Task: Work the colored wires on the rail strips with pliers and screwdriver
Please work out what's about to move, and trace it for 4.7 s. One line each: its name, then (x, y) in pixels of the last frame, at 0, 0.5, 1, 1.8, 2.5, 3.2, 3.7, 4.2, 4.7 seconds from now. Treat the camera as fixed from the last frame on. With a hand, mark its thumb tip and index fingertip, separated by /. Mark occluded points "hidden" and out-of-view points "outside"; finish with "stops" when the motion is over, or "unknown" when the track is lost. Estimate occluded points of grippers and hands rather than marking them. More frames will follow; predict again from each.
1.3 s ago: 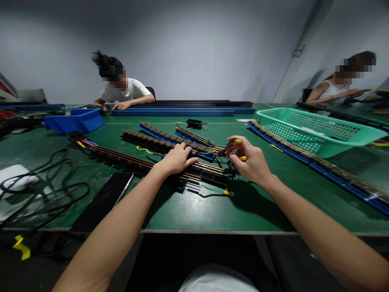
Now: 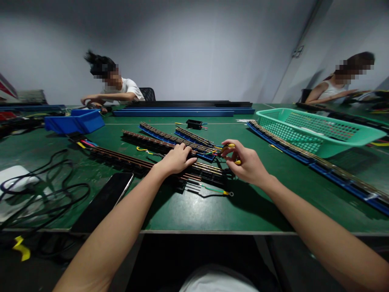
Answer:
yellow-handled pliers: (227, 152) (226, 153) (226, 154) (226, 155) (229, 150) (227, 159) (229, 159) (240, 147) (238, 151)
right hand: (229, 161)/(222, 146) (229, 163)/(220, 147) (228, 162)/(220, 148) (229, 163)/(219, 149) (228, 156)/(225, 143) (227, 166)/(219, 153) (230, 167)/(219, 154) (241, 149)/(241, 136) (249, 149)/(245, 133)

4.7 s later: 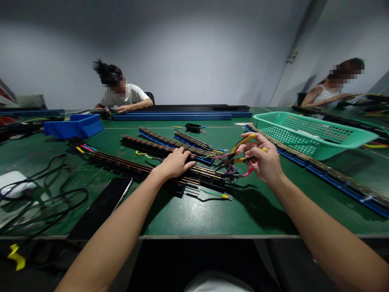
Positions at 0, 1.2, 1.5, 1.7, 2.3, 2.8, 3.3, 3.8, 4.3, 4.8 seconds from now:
yellow-handled pliers: (236, 155) (221, 173) (222, 171) stops
right hand: (246, 153)/(242, 136) (230, 165)/(222, 154) (233, 167)/(224, 153) (233, 168)/(224, 154) (234, 167)/(225, 154) (234, 168)/(225, 154) (232, 167)/(225, 154) stops

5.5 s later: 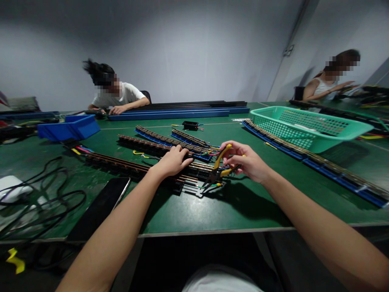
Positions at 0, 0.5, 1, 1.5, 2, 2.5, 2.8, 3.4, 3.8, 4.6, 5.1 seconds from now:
yellow-handled pliers: (219, 166) (220, 167) (219, 164) (220, 164) (223, 162) (224, 160) (226, 159) (221, 163) (224, 158) (220, 165) (218, 170)
green wire with yellow ring terminal: (211, 185) (211, 185) (211, 186) (211, 186) (211, 188) (211, 188) (211, 188) (211, 188) (211, 188) (212, 189) (214, 194)
right hand: (226, 162)/(220, 151) (229, 163)/(220, 151) (229, 157)/(221, 146) (230, 154)/(222, 145) (233, 153)/(224, 143) (233, 149)/(227, 141) (234, 148)/(229, 139) (230, 149)/(223, 144) (236, 147)/(232, 139) (226, 154)/(221, 147) (220, 150)/(221, 154)

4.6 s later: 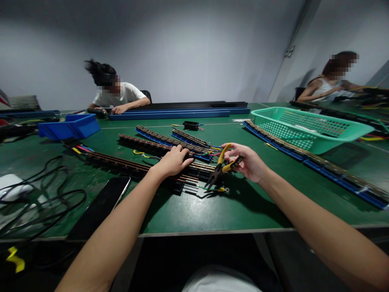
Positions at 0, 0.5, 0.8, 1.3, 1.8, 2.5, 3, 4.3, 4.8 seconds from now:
yellow-handled pliers: (221, 165) (219, 170) (220, 172) (220, 169) (236, 144) (220, 159) (205, 167) (207, 174) (214, 163)
green wire with yellow ring terminal: (213, 189) (215, 194) (218, 197) (215, 191) stops
right hand: (227, 154)/(222, 148) (221, 150)/(222, 154) (222, 145)/(225, 156) (225, 156)/(223, 152) (250, 143)/(249, 128) (220, 164)/(215, 152) (215, 179)/(200, 179) (207, 188)/(200, 167) (209, 172)/(211, 156)

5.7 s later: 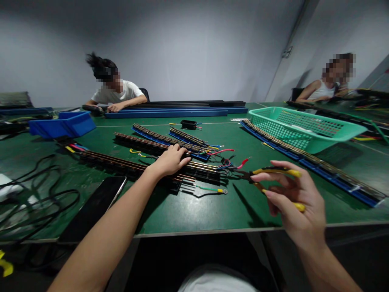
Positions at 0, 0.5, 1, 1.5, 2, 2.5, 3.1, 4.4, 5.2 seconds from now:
yellow-handled pliers: (263, 181) (255, 180) (235, 185) (251, 178) (278, 160) (232, 142) (223, 154) (229, 144) (223, 149)
right hand: (265, 186)/(271, 164) (255, 189)/(262, 168) (240, 201)/(225, 189) (248, 187)/(251, 174) (279, 170)/(304, 144) (230, 149)/(236, 131) (223, 163)/(216, 149) (225, 146)/(230, 133) (222, 155)/(215, 142)

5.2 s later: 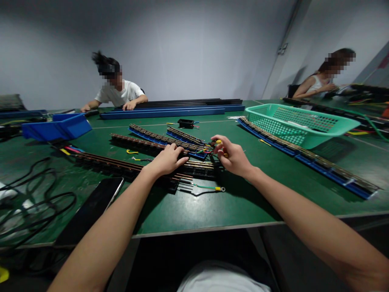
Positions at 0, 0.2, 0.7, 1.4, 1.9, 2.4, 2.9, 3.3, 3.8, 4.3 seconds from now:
yellow-handled pliers: (219, 147) (225, 142) (221, 153) (212, 164) (215, 167) (211, 168) (247, 150) (252, 163) (224, 181) (236, 179)
right hand: (219, 154)/(211, 141) (225, 146)/(224, 131) (233, 145)/(224, 135) (220, 147)/(213, 148) (214, 144)/(218, 152) (213, 163)/(210, 148) (252, 149)/(257, 128) (256, 166)/(264, 146) (228, 189)/(211, 184) (234, 183)/(227, 170)

